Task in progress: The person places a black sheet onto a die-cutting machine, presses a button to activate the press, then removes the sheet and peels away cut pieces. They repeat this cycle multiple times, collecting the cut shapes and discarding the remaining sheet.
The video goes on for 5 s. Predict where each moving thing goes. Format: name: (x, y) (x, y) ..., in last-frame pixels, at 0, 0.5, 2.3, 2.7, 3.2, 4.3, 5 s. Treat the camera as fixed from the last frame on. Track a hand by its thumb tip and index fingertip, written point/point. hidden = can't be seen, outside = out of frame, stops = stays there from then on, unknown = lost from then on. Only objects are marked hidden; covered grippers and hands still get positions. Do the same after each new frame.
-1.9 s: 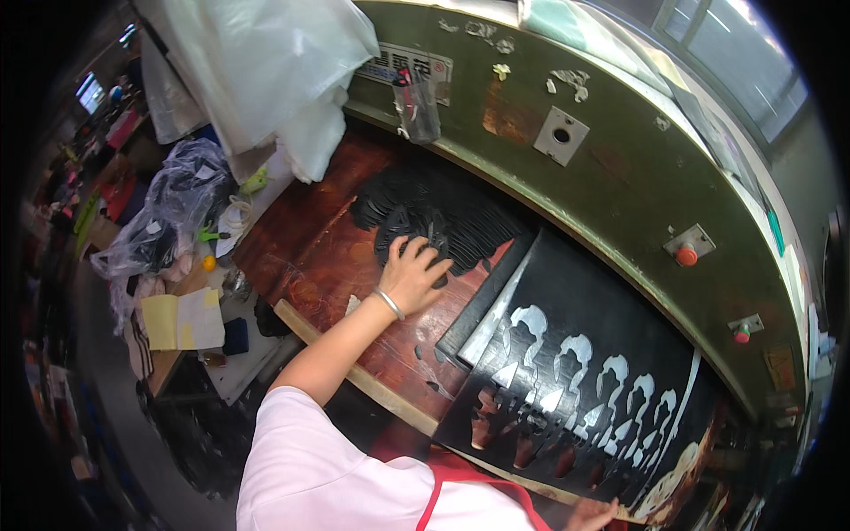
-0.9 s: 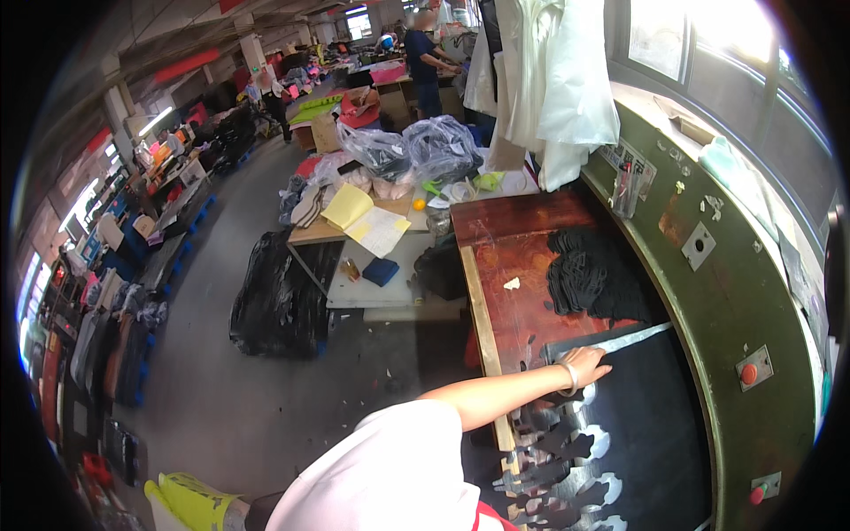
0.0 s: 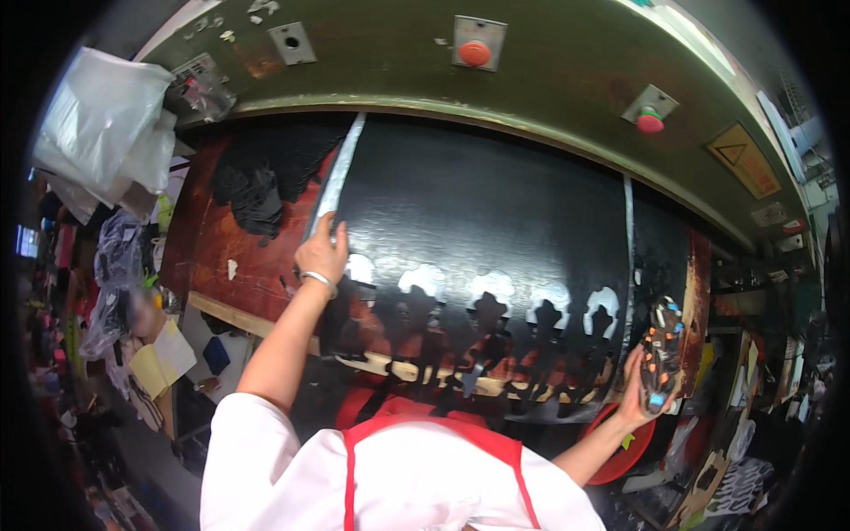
black material sheet: (478, 252) (451, 231) (459, 191) (504, 229) (467, 252) (475, 204) (456, 179)
cream sole-shaped cutting die: (661, 353) (462, 207) (420, 138) (406, 173) (428, 187) (465, 137) (465, 137)
red-brown sliding cutting board: (246, 265) (246, 265) (227, 184) (220, 247) stops
left hand: (341, 225)/(331, 213) (353, 236)/(344, 218) (379, 218)/(373, 223) (371, 283)/(368, 279) (345, 333)/(341, 338) (360, 200)/(352, 208) (388, 177)/(382, 189)
right hand: (672, 386)/(661, 352) (467, 294)/(498, 242) (648, 238)/(652, 245) (414, 237)/(429, 178) (437, 262)/(477, 214) (637, 119)/(684, 144) (617, 199)/(642, 193)

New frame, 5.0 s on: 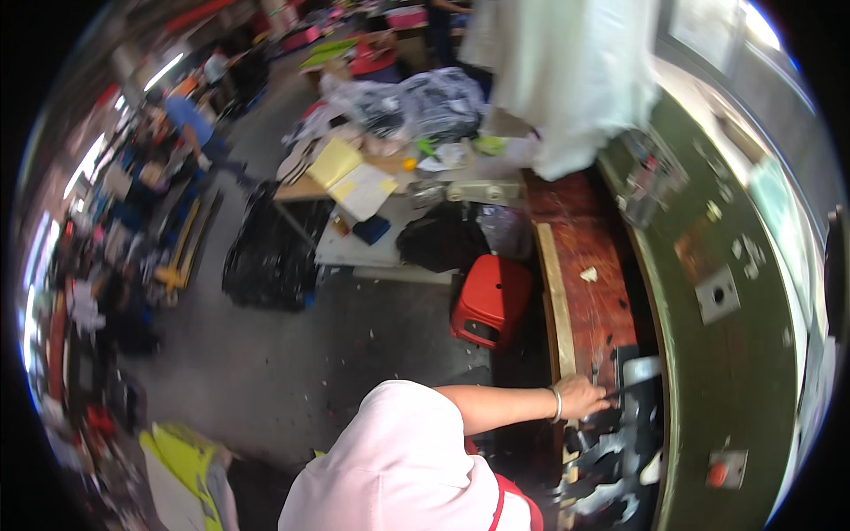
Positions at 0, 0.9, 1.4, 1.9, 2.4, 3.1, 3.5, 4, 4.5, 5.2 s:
black material sheet: (614, 465) (576, 477) (550, 490) (547, 489) (588, 473) (592, 496) (554, 482) (539, 495) (541, 493) (544, 484)
cream sole-shaped cutting die: (652, 469) (622, 490) outside (604, 510) (620, 493) (620, 493) (595, 505) outside outside outside
red-brown sliding cutting board: (591, 285) (591, 285) (591, 285) (535, 295) (607, 294) (589, 306) (513, 302) (513, 302) (513, 302) (511, 266)
left hand: (605, 406)/(593, 401) (491, 428)/(491, 426) (462, 390)/(458, 394) (497, 387)/(490, 386) (591, 366)/(580, 363) (556, 365)/(542, 366) (495, 378)/(480, 380) (453, 375)/(444, 380) (461, 375)/(450, 379) (492, 377)/(484, 379)
right hand: outside (578, 508)/(613, 512) outside (583, 517)/outside outside outside (555, 509)/(606, 525) outside outside outside

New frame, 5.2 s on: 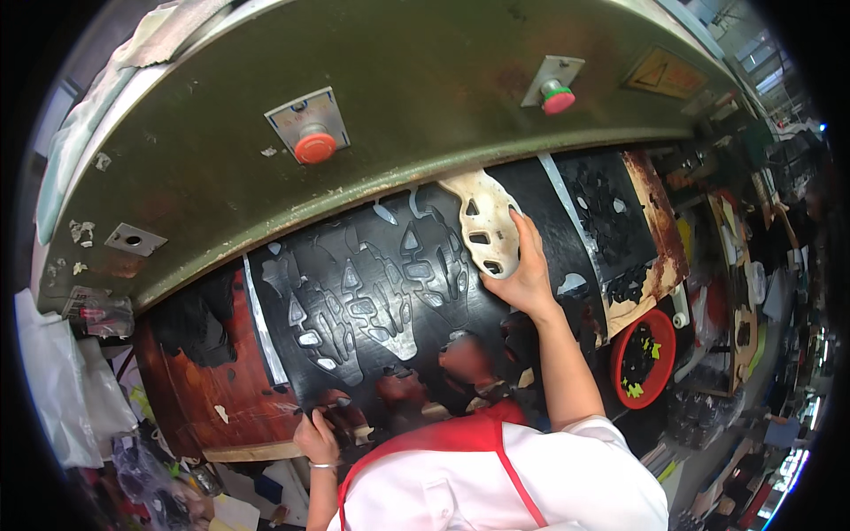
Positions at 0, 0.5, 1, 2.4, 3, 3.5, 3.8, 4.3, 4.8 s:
black material sheet: (425, 299) (397, 253) (381, 261) (457, 311) stops
cream sole-shaped cutting die: (486, 222) (471, 211) stops
red-brown sliding cutting board: (223, 398) (252, 437) stops
left hand: (314, 410)/(322, 413) (278, 318)/(280, 336) (294, 293)/(295, 304) (337, 465)/(324, 468) (680, 498)/(694, 485) (559, 517)/(562, 514) (379, 505)/(366, 503) (351, 372)/(351, 358) (364, 311)/(368, 289)
right hand: (489, 273)/(516, 213) (515, 101)/(589, 93) (518, 179)/(541, 154) (377, 276)/(374, 260) (298, 405)/(298, 390) (305, 397)/(293, 383) (443, 305)/(445, 281) (726, 441)/(737, 427) (801, 389)/(804, 391)

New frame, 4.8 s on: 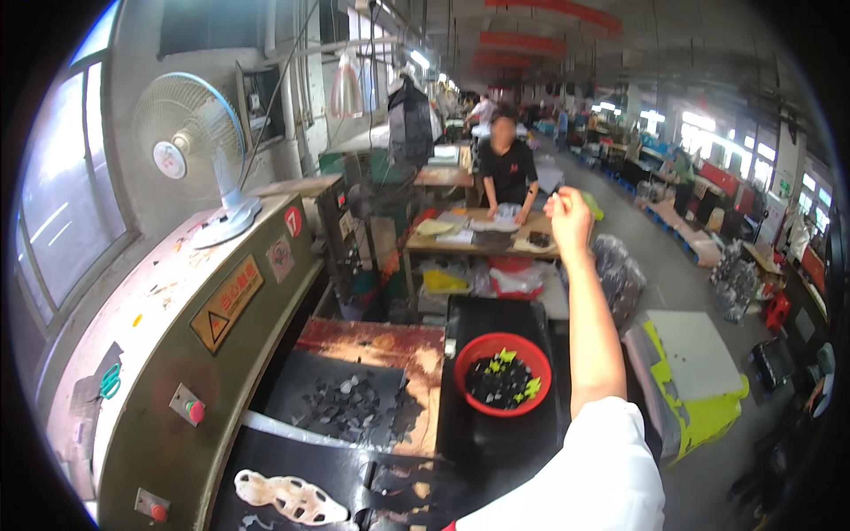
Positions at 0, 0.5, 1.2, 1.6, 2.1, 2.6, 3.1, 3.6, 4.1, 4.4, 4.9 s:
black material sheet: (319, 485) (319, 485) (319, 485) (319, 485) (319, 485) (319, 485) outside outside outside outside (303, 522)
cream sole-shaped cutting die: (290, 498) (290, 498) (283, 497) (316, 431) (377, 389) (285, 467) (285, 462) (300, 456) (289, 456) (283, 456) (273, 455)
red-brown sliding cutting board: (379, 352) (379, 352) (379, 352) (379, 352) (379, 352) (379, 352) hidden hidden hidden hidden (358, 365)
right hand: (549, 200)/(554, 192) (463, 419)/(465, 421) (329, 525)/(287, 486) (356, 441)/(333, 411) (407, 378)/(382, 388) (337, 483)/(305, 453) (334, 476)/(299, 439) (329, 465)/(317, 432) (225, 437)/(237, 389) (240, 448)/(239, 404) (316, 459)/(324, 459)

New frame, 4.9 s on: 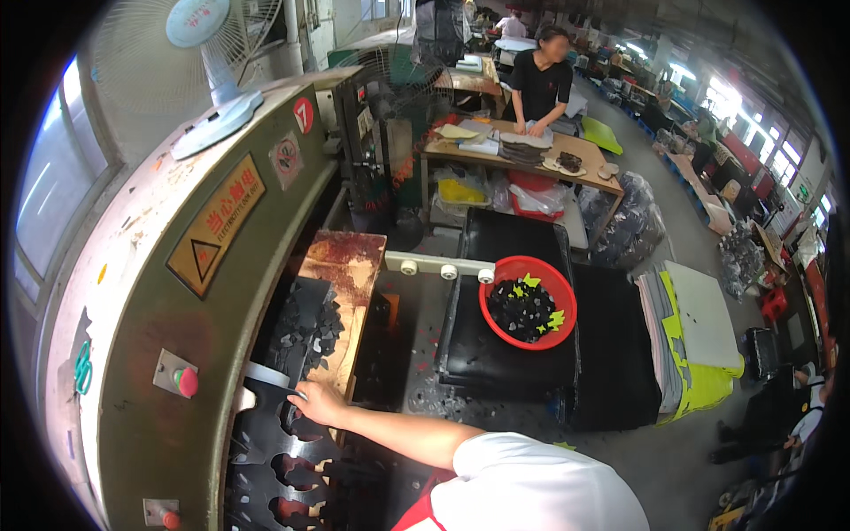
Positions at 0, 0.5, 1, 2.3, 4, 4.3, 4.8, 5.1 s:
black material sheet: (282, 471) (280, 498) stops
cream sole-shaped cutting die: (244, 398) (268, 415) (254, 381) (386, 316) stops
red-brown sliding cutting board: (345, 279) (369, 257) stops
bunch of black cut pieces: hidden hidden hidden (241, 416) (315, 468) (140, 482) outside outside
left hand: outside outside (285, 520)/(260, 510) (220, 407)/(230, 400) (304, 469)/(304, 459) (114, 490)/(119, 482) outside/(341, 528) outside/(344, 523)
right hand: (292, 400)/(302, 398) (317, 434)/(285, 395) (287, 392)/(274, 362) (313, 463)/(301, 417) (328, 475)/(344, 479) (337, 468)/(341, 472) (350, 515)/(353, 514) (334, 507)/(339, 506)

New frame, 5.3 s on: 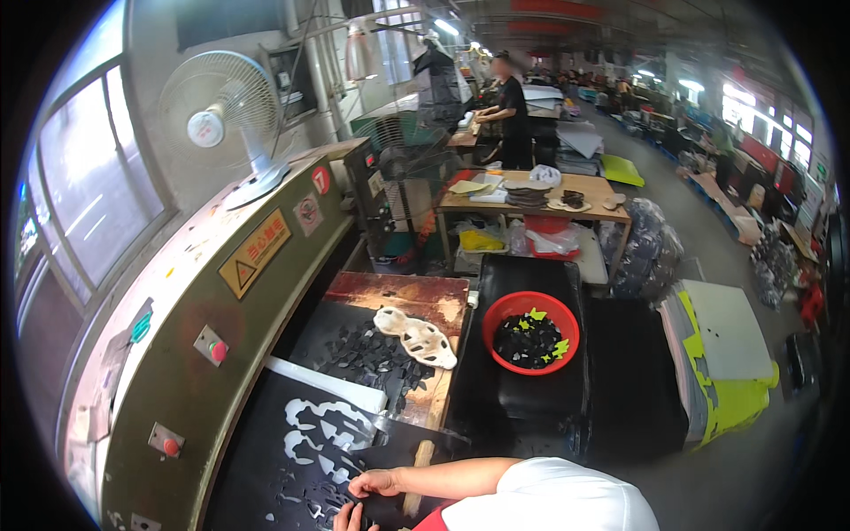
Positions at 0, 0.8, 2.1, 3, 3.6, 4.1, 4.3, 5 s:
black material sheet: (303, 471) (303, 471) (317, 472) (329, 511) (321, 497) stops
bunch of black cut pieces: (361, 515) (331, 520) (340, 516) outside (249, 518) (143, 499) outside (201, 514)
left hand: (375, 526)/(358, 505) (345, 518)/(334, 508) (355, 516)/(346, 514) outside (213, 518)/(224, 510) unknown
right hand: (351, 492)/(362, 494) (332, 471)/(346, 484) (327, 466)/(337, 476) (360, 451)/(378, 456) (355, 530)/(363, 519) outside/(371, 526) outside (352, 525)/(355, 523)

